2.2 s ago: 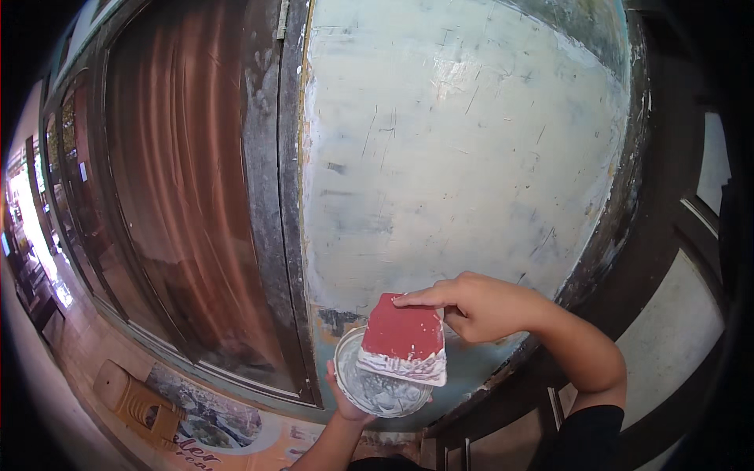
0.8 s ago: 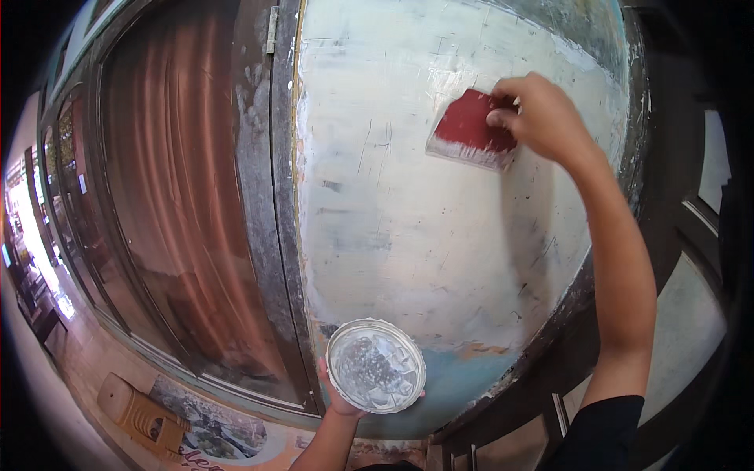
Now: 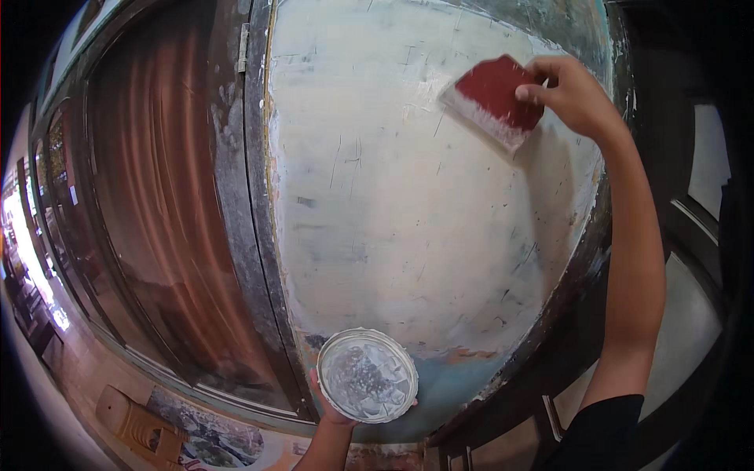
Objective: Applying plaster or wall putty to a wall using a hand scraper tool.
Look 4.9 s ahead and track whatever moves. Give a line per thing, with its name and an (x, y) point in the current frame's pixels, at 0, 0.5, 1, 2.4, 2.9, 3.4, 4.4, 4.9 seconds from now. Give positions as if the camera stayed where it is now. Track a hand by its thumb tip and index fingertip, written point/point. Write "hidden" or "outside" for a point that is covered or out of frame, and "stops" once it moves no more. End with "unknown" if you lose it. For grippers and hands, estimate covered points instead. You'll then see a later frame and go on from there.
red plastic putty scraper: (494, 102) (500, 78) (466, 111) (559, 113) (557, 118) (459, 184) (435, 99) (435, 75)
round white putty container: (366, 376) (386, 360) (391, 356) hidden hidden (400, 367) (327, 362) (308, 356)
left hand: (306, 368)/(363, 338) (325, 349)/(383, 324) (318, 342)/(383, 312) unknown
right hand: (518, 100)/(522, 91) (520, 71)/(522, 61) (489, 100)/(492, 89) (583, 113)/(585, 109) (578, 114)/(582, 103) (479, 177)/(481, 161) (465, 89)/(474, 81) (461, 60)/(472, 53)

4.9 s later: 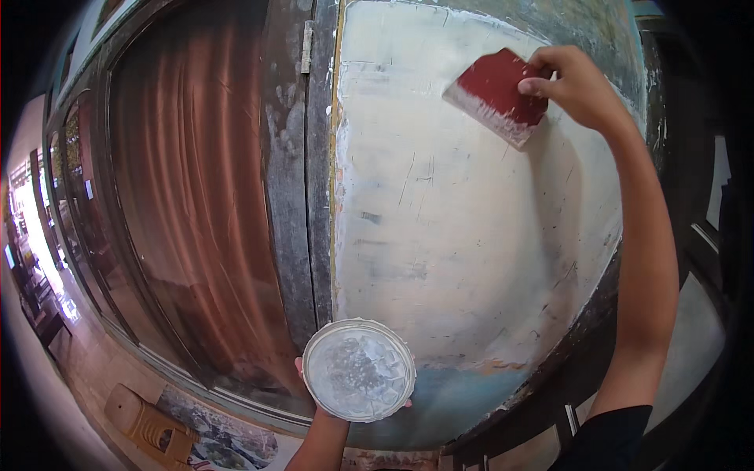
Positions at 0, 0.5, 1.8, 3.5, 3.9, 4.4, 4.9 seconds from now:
red plastic putty scraper: (498, 97) (420, 183) (438, 184) (501, 230) (566, 145) (544, 206) (617, 103)
round white putty container: (358, 370) (355, 371) (341, 375) (428, 385) (443, 388) (451, 389) (439, 394)
left hand: (293, 356)/(369, 329) (288, 353)/(370, 330) (277, 358)/(353, 338) (366, 381)/(429, 343) (382, 383)/(443, 347) (395, 382)/(457, 351) (383, 391)/(444, 354)
right hand: (525, 85)/(533, 79) (448, 171)/(450, 156) (462, 175)/(471, 160) (537, 199)/(540, 185) (587, 141)/(591, 134) (565, 212)/(575, 197) (629, 109)/(630, 102)

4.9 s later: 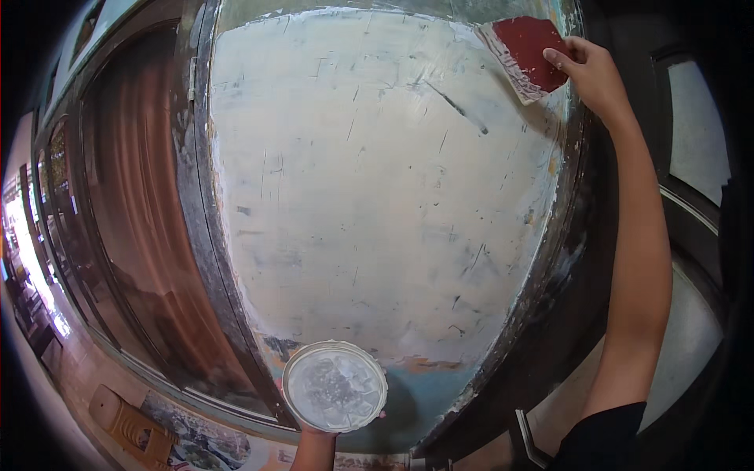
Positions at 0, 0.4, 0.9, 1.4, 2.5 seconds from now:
red plastic putty scraper: (527, 58) (471, 114) (440, 134) (434, 150) (522, 88)
round white putty container: (333, 386) (340, 383) (336, 380) (341, 374) (370, 349)
left hand: (274, 375)/(339, 345) (279, 371)/(343, 344) (275, 371)/(337, 343) (284, 362)/(346, 336) (312, 318)/(399, 308)
right hand: (540, 60)/(546, 54) (492, 102)/(502, 92) (467, 114)/(476, 108) (461, 133)/(469, 124) (533, 85)/(541, 88)

